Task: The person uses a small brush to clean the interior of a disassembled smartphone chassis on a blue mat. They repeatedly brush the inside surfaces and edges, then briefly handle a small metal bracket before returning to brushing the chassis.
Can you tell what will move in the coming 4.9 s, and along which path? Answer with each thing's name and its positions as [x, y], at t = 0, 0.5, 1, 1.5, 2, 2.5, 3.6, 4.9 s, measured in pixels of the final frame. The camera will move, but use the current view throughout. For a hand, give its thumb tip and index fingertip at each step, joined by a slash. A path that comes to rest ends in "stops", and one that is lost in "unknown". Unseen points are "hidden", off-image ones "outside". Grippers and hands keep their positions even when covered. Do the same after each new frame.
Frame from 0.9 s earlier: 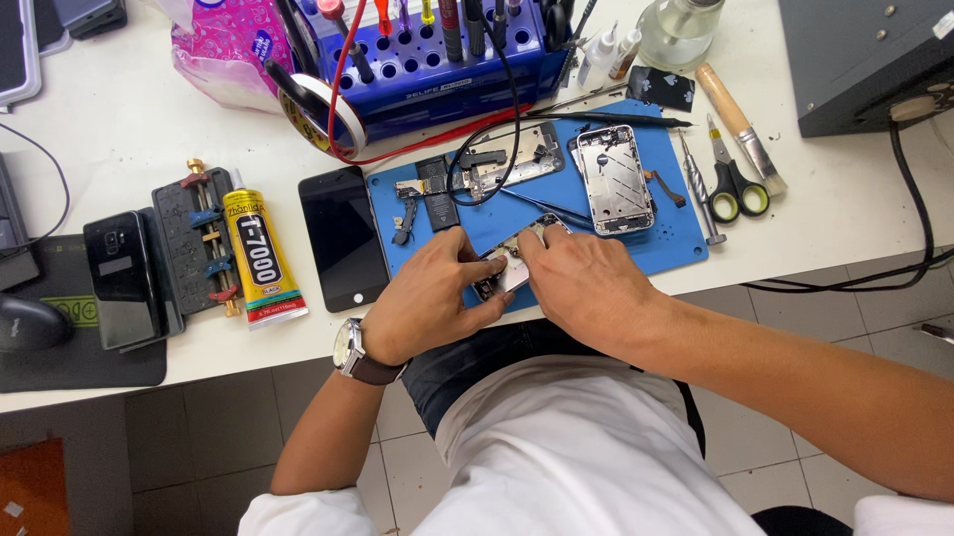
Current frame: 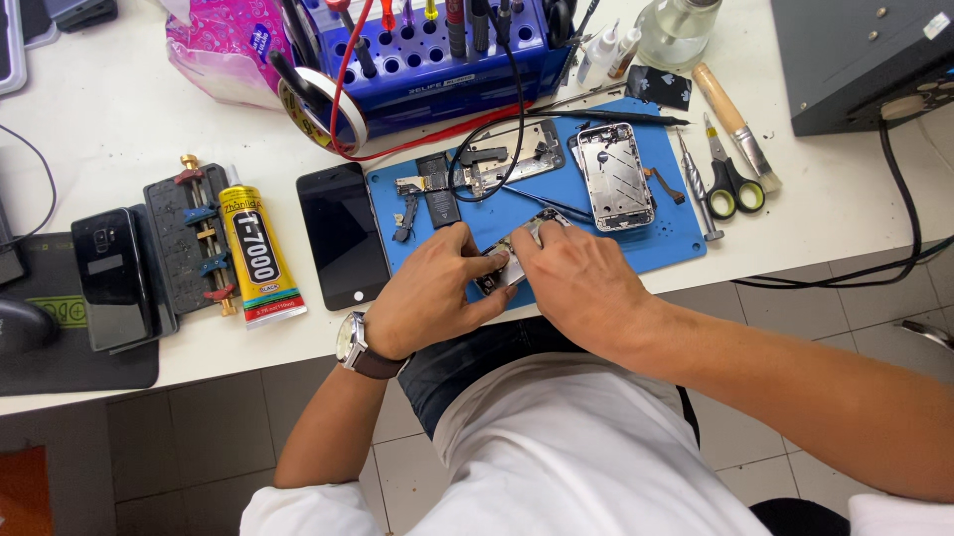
opened smartphone chassis with black front: [519, 253] [513, 255] [517, 257] [519, 255] [518, 256] [518, 256] [512, 254] [483, 233]
small gold screwdriver: hidden hidden hidden [544, 245] [544, 230] [538, 218] [554, 204] [559, 244]
left hand: [510, 293]/[507, 264] [513, 295]/[506, 267] [512, 300]/[509, 264] [509, 307]/[487, 255] [498, 220]/[500, 215] [507, 188]/[510, 196] [497, 299]/[475, 239] [445, 214]/[431, 180]
right hand: [541, 257]/[536, 258] [542, 265]/[527, 254] [543, 259]/[539, 247] [553, 254]/[555, 242] [541, 241]/[536, 228] [550, 223]/[542, 216] [550, 210]/[544, 197] [534, 231]/[521, 224]

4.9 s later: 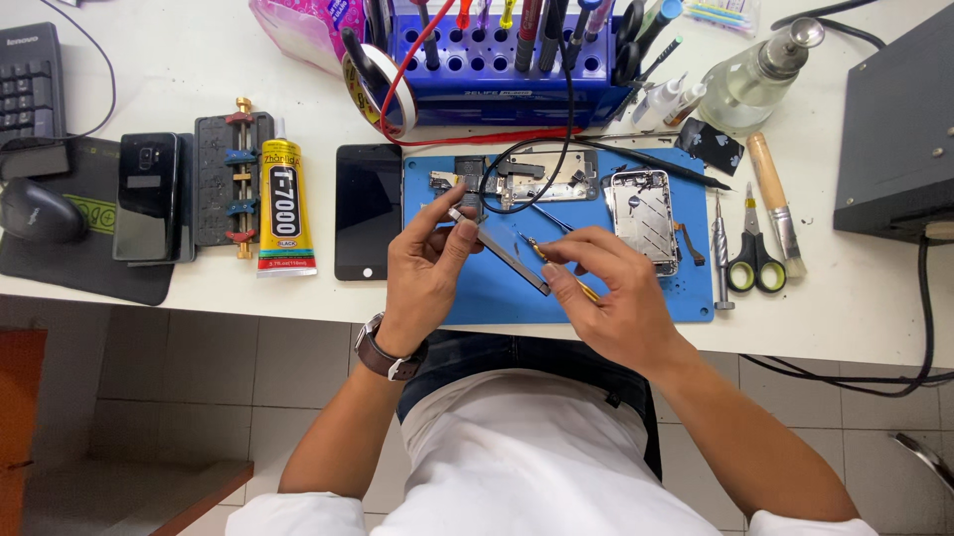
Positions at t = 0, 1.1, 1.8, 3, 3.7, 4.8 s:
opened smartphone chassis with black front: [501, 252] [511, 220] [519, 244] [501, 258] [536, 265] [511, 229]
left hand: [469, 225]/[464, 188] [494, 218]/[487, 167] [509, 252]/[490, 175] [492, 264]/[474, 191] [546, 262]/[498, 182] [537, 221]/[476, 170]
right hand: [549, 264]/[539, 254] [531, 246]/[519, 233] [528, 254]/[518, 245] [508, 269]/[498, 262] [554, 280]/[547, 271] [569, 240]/[560, 230]

